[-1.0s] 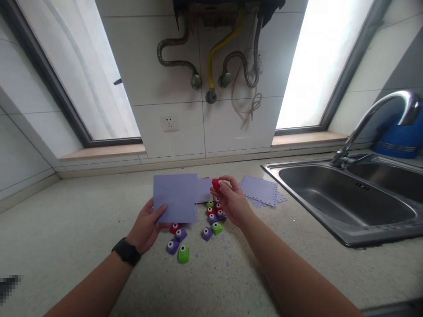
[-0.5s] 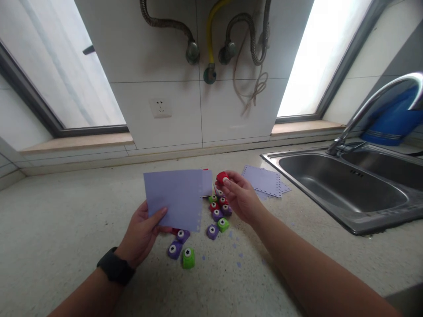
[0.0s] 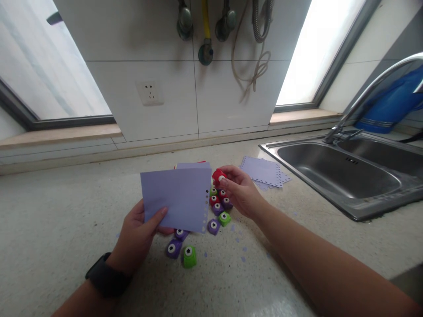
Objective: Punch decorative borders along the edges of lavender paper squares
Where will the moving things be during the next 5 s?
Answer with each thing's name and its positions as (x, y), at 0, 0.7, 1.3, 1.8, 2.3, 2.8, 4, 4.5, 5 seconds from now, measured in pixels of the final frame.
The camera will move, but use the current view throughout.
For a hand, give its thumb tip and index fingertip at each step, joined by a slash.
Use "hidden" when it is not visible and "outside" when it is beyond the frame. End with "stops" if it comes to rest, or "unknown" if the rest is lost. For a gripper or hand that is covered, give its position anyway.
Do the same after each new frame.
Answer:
red craft punch: (219, 177) (218, 180) (216, 181) (214, 182) stops
right hand: (219, 180)/(220, 173) (218, 183)/(219, 175) (215, 182)/(213, 176) (214, 182)/(211, 177) (215, 180)/(211, 176) (214, 182)/(211, 177) (213, 185)/(212, 178) stops

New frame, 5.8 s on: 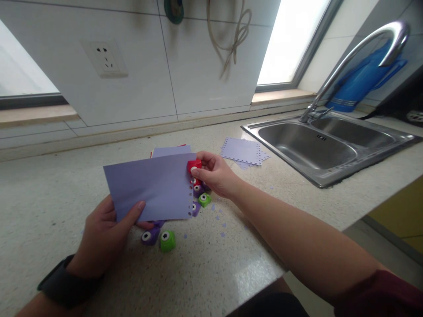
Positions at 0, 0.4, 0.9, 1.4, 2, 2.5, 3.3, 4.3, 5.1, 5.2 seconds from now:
lavender paper sheet: (152, 188) (151, 190) (151, 187) (131, 200) (131, 203) (134, 201) (134, 199) (146, 179) (132, 171) (132, 170)
red craft punch: (194, 168) (198, 168) (201, 167) hidden hidden hidden hidden (190, 157) (156, 216) (159, 219)
left hand: (147, 201)/(139, 194) (148, 204)/(138, 201) (147, 204)/(139, 199) (148, 206)/(151, 210) (150, 205)/(153, 204) (150, 207)/(151, 209) (149, 207)/(150, 212) (142, 195)/(139, 197) (129, 186)/(125, 182) (129, 186)/(125, 183)
right hand: (189, 171)/(194, 165) (189, 174)/(196, 165) (188, 184)/(199, 168) (189, 213)/(190, 191) (191, 220)/(191, 209) (187, 215)/(181, 193) (187, 213)/(185, 194) (191, 162)/(190, 158) (176, 217)/(172, 209) (176, 222)/(172, 215)

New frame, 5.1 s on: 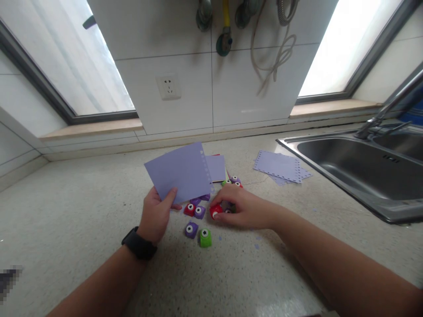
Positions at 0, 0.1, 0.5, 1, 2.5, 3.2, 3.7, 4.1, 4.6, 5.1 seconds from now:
lavender paper sheet: (180, 173) (180, 173) (183, 174) (183, 174) (170, 169) (169, 169) (172, 170) (174, 171) (181, 174) (190, 181)
red craft punch: (216, 211) (216, 214) (217, 217) (226, 209) stops
purple craft punch: (206, 197) (206, 197) (206, 197) (206, 197) (206, 197) (206, 197) (208, 198) (215, 182) (226, 170) (231, 165)
left hand: (179, 186)/(174, 182) (179, 186)/(174, 182) (180, 187)/(175, 183) (180, 187)/(176, 182) (172, 184)/(167, 180) (172, 183)/(166, 179) (173, 184)/(168, 178) (175, 184)/(171, 179) (179, 187)/(175, 180) (185, 192)/(180, 192)
right hand: (215, 219)/(211, 211) (215, 223)/(210, 217) (216, 223)/(212, 219) (217, 224)/(215, 219) (213, 229)/(208, 223) (208, 212)/(202, 200) (212, 226)/(205, 208) (222, 191)/(210, 195) (227, 180)/(228, 162) (237, 164)/(237, 159)

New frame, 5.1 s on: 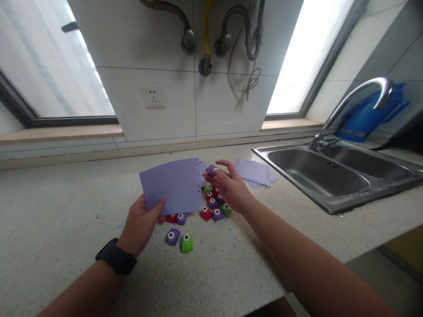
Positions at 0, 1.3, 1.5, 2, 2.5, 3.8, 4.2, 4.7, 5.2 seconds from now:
lavender paper sheet: (172, 188) (177, 193) stops
left hand: (167, 198)/(162, 199) (172, 204)/(164, 202) (171, 204)/(163, 201) (172, 204)/(164, 201) (172, 205)/(164, 201) (173, 207)/(166, 206) (173, 208)/(167, 206) (173, 209)/(169, 202) (172, 208)/(169, 202)

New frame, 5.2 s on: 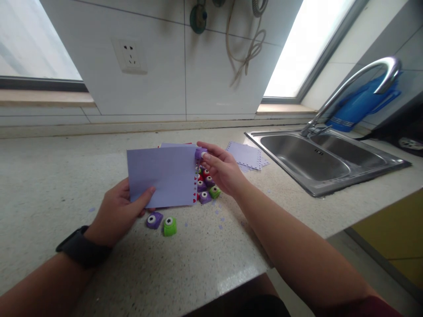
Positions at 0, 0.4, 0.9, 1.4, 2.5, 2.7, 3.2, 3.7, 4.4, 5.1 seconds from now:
purple craft punch: (200, 154) (203, 154) (202, 154) (201, 155) (203, 160) (204, 162) (205, 164) (207, 167) (208, 166) (212, 150)
right hand: (202, 154)/(199, 144) (204, 154)/(200, 145) (203, 153)/(200, 146) (201, 155)/(199, 146) (200, 163)/(200, 154) (200, 168)/(202, 157) (199, 172)/(204, 162) (199, 175)/(205, 164) (200, 174)/(207, 163) (212, 148)/(210, 148)

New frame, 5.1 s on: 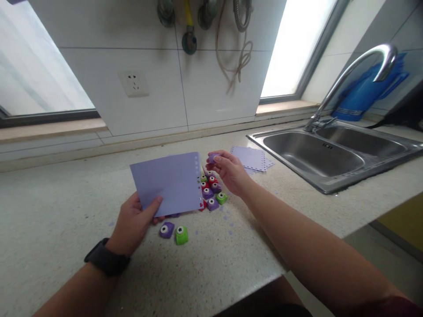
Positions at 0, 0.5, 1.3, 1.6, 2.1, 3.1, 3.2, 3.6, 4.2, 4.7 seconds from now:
lavender paper sheet: (168, 185) (161, 178) (147, 173) (147, 173) (149, 173) (150, 173) stops
purple craft punch: (213, 158) (205, 168) (194, 204) (193, 215) (192, 220) (198, 212) stops
left hand: (166, 197)/(159, 196) (157, 191)/(154, 188) (146, 185)/(142, 180) (146, 185)/(142, 179) (147, 186)/(143, 181) stops
right hand: (213, 157)/(212, 157) (202, 170)/(200, 165) (193, 211)/(191, 203) (192, 224)/(190, 218) (190, 208)/(185, 210) (196, 221)/(199, 212) (196, 220)/(199, 211) (195, 217)/(195, 209) stops

